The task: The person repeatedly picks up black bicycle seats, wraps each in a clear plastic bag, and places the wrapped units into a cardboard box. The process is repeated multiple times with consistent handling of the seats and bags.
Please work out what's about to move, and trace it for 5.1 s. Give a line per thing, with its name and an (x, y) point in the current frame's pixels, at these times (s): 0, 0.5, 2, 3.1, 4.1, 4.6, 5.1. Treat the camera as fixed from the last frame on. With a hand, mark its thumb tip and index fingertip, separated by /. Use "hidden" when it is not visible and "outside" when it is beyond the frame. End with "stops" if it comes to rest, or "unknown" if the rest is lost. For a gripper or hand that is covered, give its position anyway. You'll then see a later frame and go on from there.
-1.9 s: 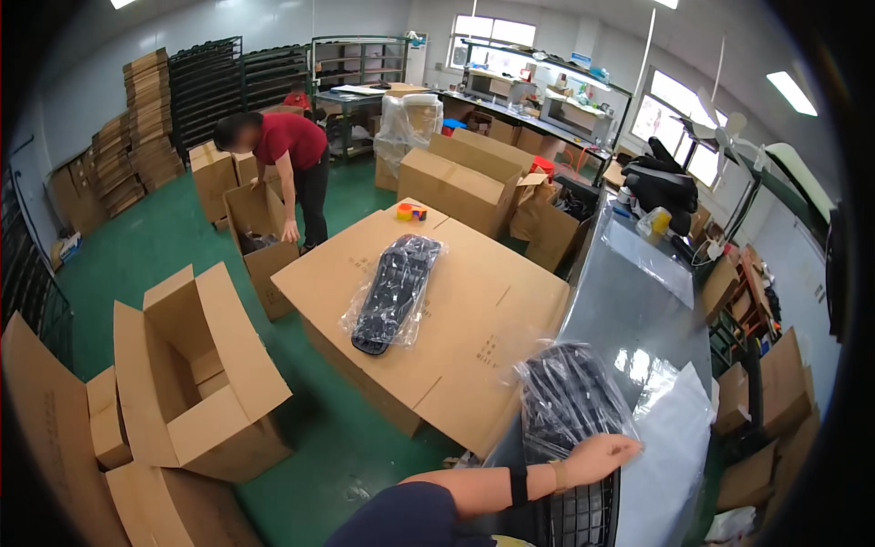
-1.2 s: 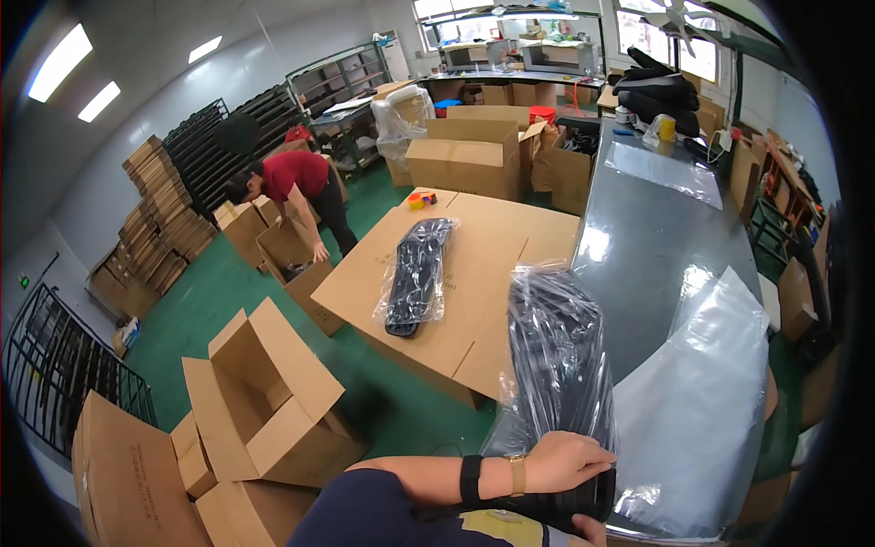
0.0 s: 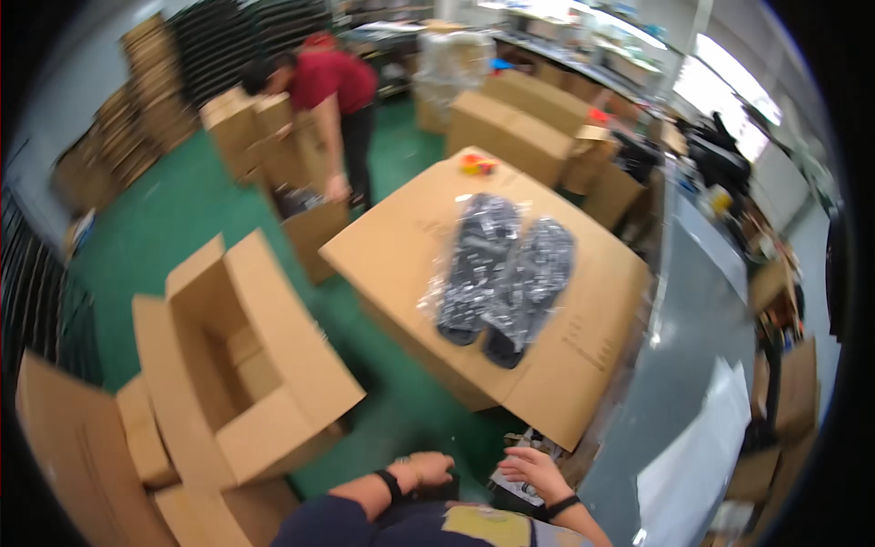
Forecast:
left hand: (448, 480)/(450, 470) (388, 451)/(387, 449) (406, 458)/(403, 458) (396, 461)/(395, 459) stops
right hand: (515, 458)/(509, 452) (599, 445)/(600, 451) (608, 438)/(603, 450) stops

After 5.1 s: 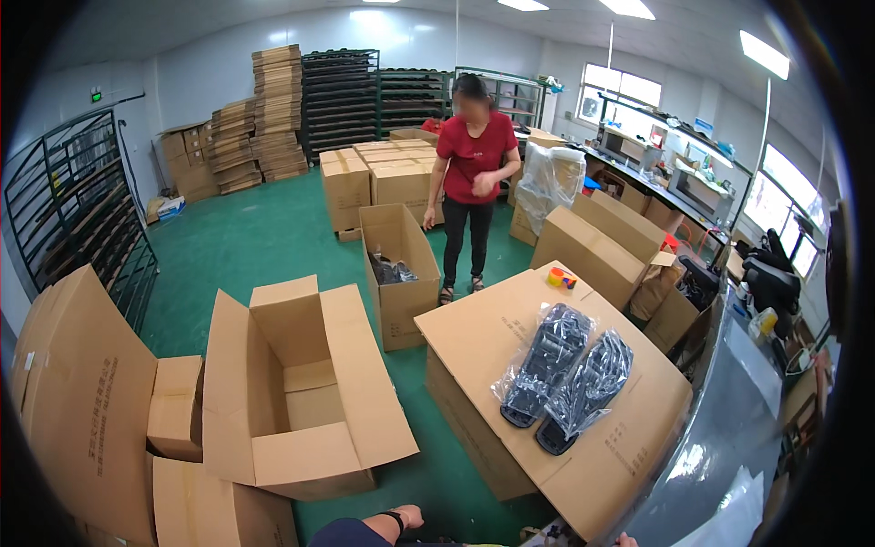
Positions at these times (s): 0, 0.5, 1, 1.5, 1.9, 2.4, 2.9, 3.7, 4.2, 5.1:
left hand: (418, 522)/(414, 520) (425, 521)/(420, 520) (425, 521)/(420, 520) (426, 522)/(424, 520) outside outside outside outside outside unknown
right hand: (626, 532)/(621, 543) (627, 533)/(622, 543) (626, 534)/(621, 543) (621, 541)/outside outside outside outside unknown

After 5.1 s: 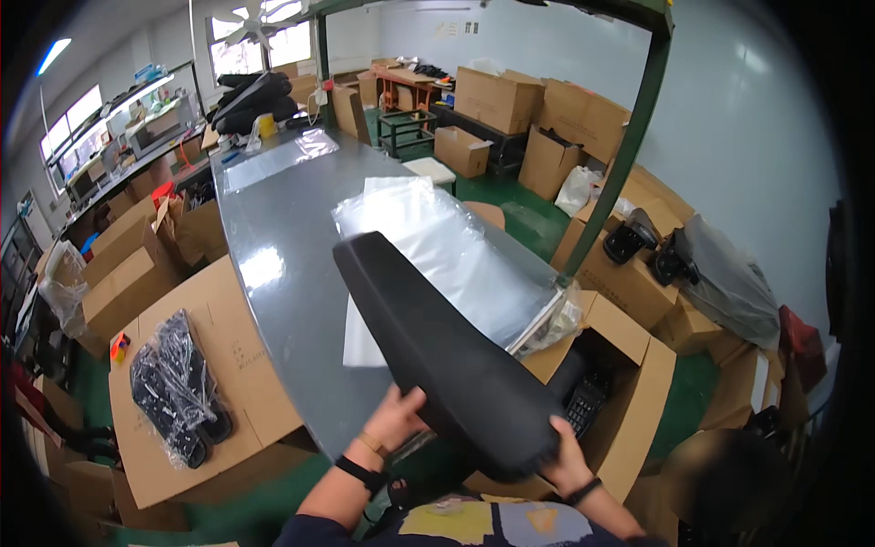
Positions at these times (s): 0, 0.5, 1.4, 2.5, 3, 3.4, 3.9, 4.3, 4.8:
black bicycle seat: (448, 362) (332, 323) (332, 323) (273, 275) (373, 402) (505, 392) (569, 365) (551, 367) (529, 363)
clear plastic bag: hidden hidden hidden hidden hidden (431, 250) (440, 270) (429, 267) (411, 267)
left hand: (422, 389)/(423, 374) (336, 431)/(342, 425) (418, 491)/(403, 470) (218, 390)/(212, 383) (252, 426)/(268, 405) (422, 333)/(434, 348) (447, 328)/(437, 331) (459, 332)/(453, 333) (364, 282)/(368, 286)
right hand: (556, 418)/(532, 414) (402, 395)/(395, 394) (580, 482)/(578, 484) (496, 465)/(493, 469) (462, 317)/(454, 268) (545, 359)/(534, 368) (606, 351)/(588, 357) (595, 351)/(573, 358) (570, 336)/(559, 347)

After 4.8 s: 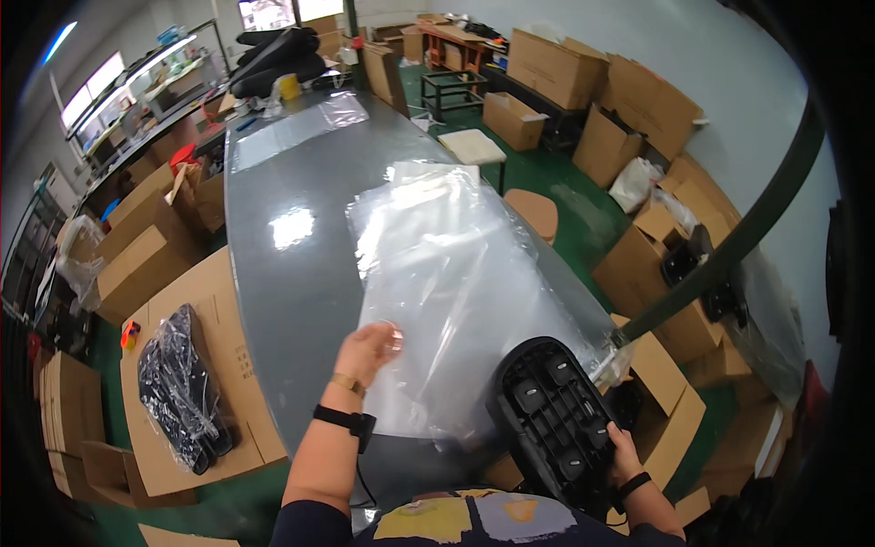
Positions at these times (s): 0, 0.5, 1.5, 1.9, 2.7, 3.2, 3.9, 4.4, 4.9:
black bicycle seat: (558, 431) (464, 420) (414, 411) stops
clear plastic bag: (444, 315) (185, 388) (264, 451) (279, 458) (273, 464) (276, 407) (273, 378) (297, 393) (301, 388)
left hand: (383, 326)/(388, 331) (128, 478)/(124, 467) (329, 441)/(334, 432) (308, 445)/(320, 432) (257, 448)/(262, 448) (281, 445)/(272, 446) (282, 404)/(279, 406) (343, 436)/(338, 445) (355, 425)/(339, 432)
right hand: (611, 423)/(595, 427) (484, 380)/(490, 391) (340, 435)/(350, 430) (325, 439)/(339, 427) (300, 417)/(303, 402) (278, 348)/(290, 343) (328, 341)/(336, 338) (376, 342)/(376, 343) (367, 332)/(373, 333)

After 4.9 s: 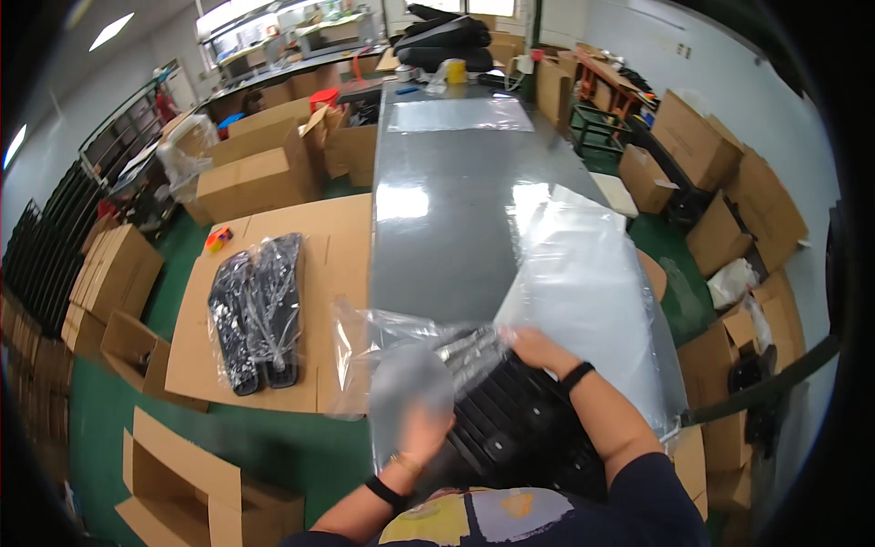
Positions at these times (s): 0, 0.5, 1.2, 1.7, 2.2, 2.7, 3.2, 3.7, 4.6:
black bicycle seat: (517, 424) (517, 424) (517, 419) (506, 424) (471, 388) (478, 402) (339, 386) (176, 381) (193, 340)
clear plastic bag: (417, 358) (443, 313) (460, 332) (459, 335) (476, 392) (467, 391) (356, 385) (170, 380) (190, 346)
left hand: (454, 411)/(431, 412) (455, 368)/(451, 363) (504, 378)/(503, 371) (508, 395)/(507, 386) (577, 456)/(580, 441) (417, 448)/(441, 416) (284, 401)/(241, 367) (145, 398)/(164, 385) (174, 323)/(183, 326)
right hand: (502, 329)/(500, 332) (562, 343)/(559, 345) (583, 520)/(581, 501) (578, 503)/(574, 488) (547, 457)/(567, 419) (566, 464)/(551, 439) (468, 449)/(472, 388) (284, 396)/(291, 400) (216, 384)/(228, 365)

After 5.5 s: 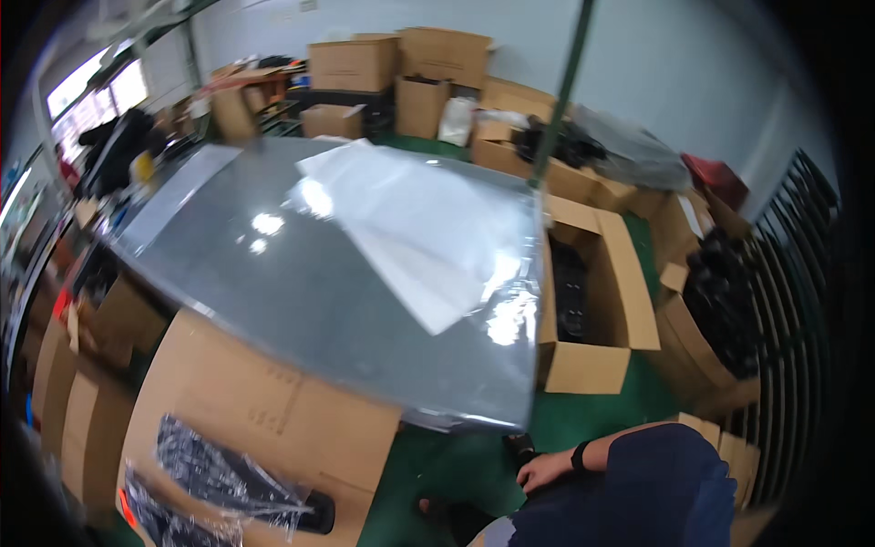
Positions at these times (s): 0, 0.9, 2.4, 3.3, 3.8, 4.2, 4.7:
black bicycle seat: (563, 290) (549, 273) (657, 255) (438, 304) (348, 289) stops
left hand: outside (453, 468)/(438, 467) (646, 324)/(647, 269) (387, 306)/(379, 307) (479, 403)/(469, 392) (487, 401)/(476, 395) (469, 387)/(456, 393)
right hand: (523, 492)/(518, 483) (541, 334)/(546, 345) (716, 280)/(702, 285) (565, 300)/(545, 304) (498, 359)/(485, 367) (539, 360)/(532, 365) (540, 329)/(531, 334)

